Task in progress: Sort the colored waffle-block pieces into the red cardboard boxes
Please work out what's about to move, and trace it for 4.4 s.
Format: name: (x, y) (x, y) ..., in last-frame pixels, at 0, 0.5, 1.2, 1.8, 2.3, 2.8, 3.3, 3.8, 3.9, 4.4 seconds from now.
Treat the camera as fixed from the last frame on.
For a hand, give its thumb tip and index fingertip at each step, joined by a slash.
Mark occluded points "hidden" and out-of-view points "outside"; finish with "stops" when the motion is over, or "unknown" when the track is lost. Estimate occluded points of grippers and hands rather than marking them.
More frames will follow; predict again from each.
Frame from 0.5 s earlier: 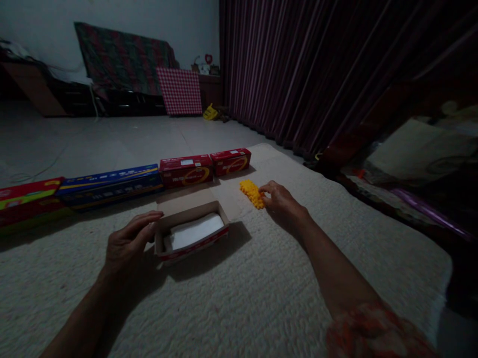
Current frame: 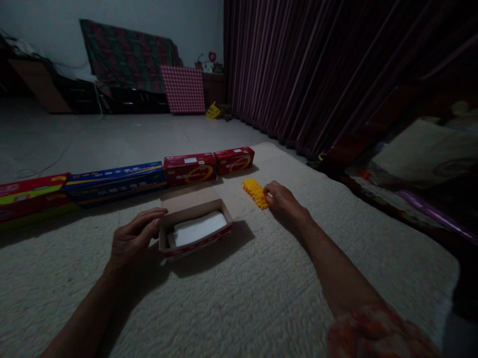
yellow waffle block with window: (263, 204) (263, 203) (265, 202) (259, 220) (231, 220) (189, 221) (184, 233) stops
right hand: (268, 196)/(262, 194) (269, 196)/(264, 195) (270, 198)/(266, 193) (266, 219)/(258, 211) unknown

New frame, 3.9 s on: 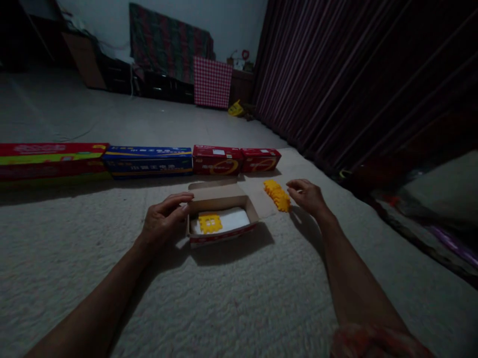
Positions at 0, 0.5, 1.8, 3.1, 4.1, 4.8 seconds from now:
solid yellow waffle block: hidden (283, 202) (282, 214) (234, 217) stops
yellow waffle block with opening: hidden hidden hidden hidden (283, 199) (275, 219)
right hand: (290, 188)/(284, 186) (277, 200)/(287, 193) (284, 224)/(282, 212) (246, 209)/(239, 199) (278, 203)/(285, 193) (279, 225)/(271, 218)

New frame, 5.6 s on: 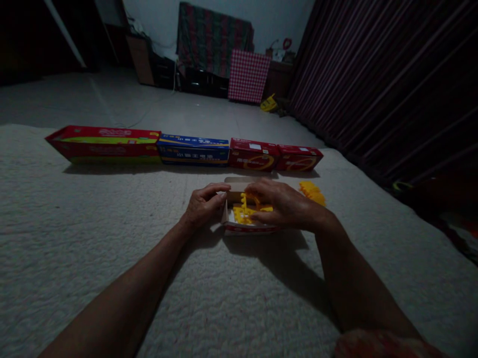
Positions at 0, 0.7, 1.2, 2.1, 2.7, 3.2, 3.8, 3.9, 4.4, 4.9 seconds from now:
yellow waffle block with opening: (251, 204) (243, 214) stops
solid yellow waffle block: hidden hidden (316, 204) (318, 204) (319, 206) (314, 220) (326, 212) (326, 200) (275, 206) (271, 213)
right hand: (255, 213)/(246, 199) (278, 186)/(275, 178) (310, 190)/(316, 181) (309, 203)/(327, 192) (313, 206)/(325, 194) (310, 228)/(312, 204) (323, 218)/(316, 203) (326, 207)/(322, 190) (279, 214)/(266, 198) (294, 195)/(287, 187)

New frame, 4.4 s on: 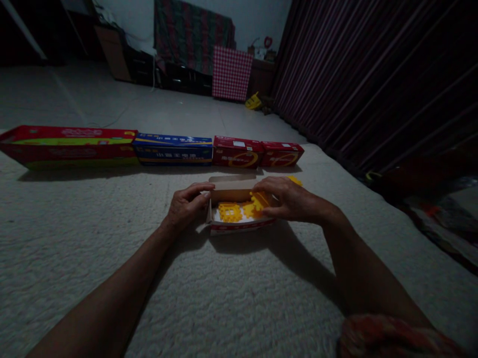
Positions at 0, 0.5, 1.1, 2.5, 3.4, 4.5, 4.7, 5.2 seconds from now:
yellow waffle block with opening: hidden hidden (297, 190) (288, 213) (233, 206) (229, 209) stops
right hand: (264, 209)/(251, 194) (277, 190)/(270, 183) (291, 195)/(303, 185) (293, 214)/(291, 208) (239, 215)/(228, 200) (290, 180)/(297, 170) (287, 187)/(297, 174) (293, 190)/(294, 184)

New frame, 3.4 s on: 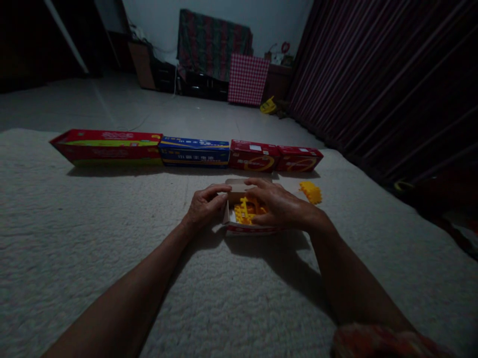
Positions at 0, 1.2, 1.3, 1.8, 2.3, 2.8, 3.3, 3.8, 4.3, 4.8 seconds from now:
solid yellow waffle block: hidden (310, 196) (311, 198) (314, 200) (304, 220) (305, 220) (306, 220) (291, 196) (272, 211) (273, 211)
right hand: (255, 218)/(244, 202) (307, 186)/(315, 176) (304, 192)/(315, 180) (311, 196)/(311, 190) (301, 217)/(306, 211) unknown

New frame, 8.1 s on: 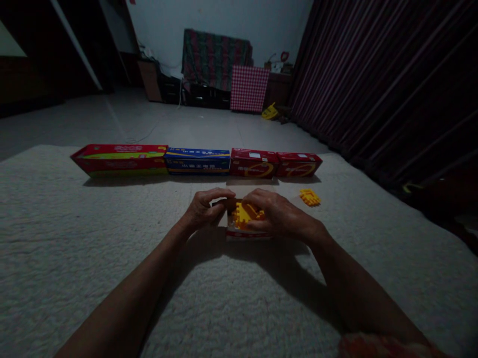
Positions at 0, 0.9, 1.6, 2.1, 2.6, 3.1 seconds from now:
yellow waffle block with opening: (310, 196) (310, 196) (311, 196) (311, 221) (313, 209) (277, 208)
left hand: (224, 202)/(234, 197) (229, 204)/(242, 204) stops
right hand: (250, 221)/(243, 209) (325, 203)/(315, 192) (305, 198)/(308, 192) (305, 226)/(296, 205) (318, 214)/(311, 199) (281, 217)/(269, 204)

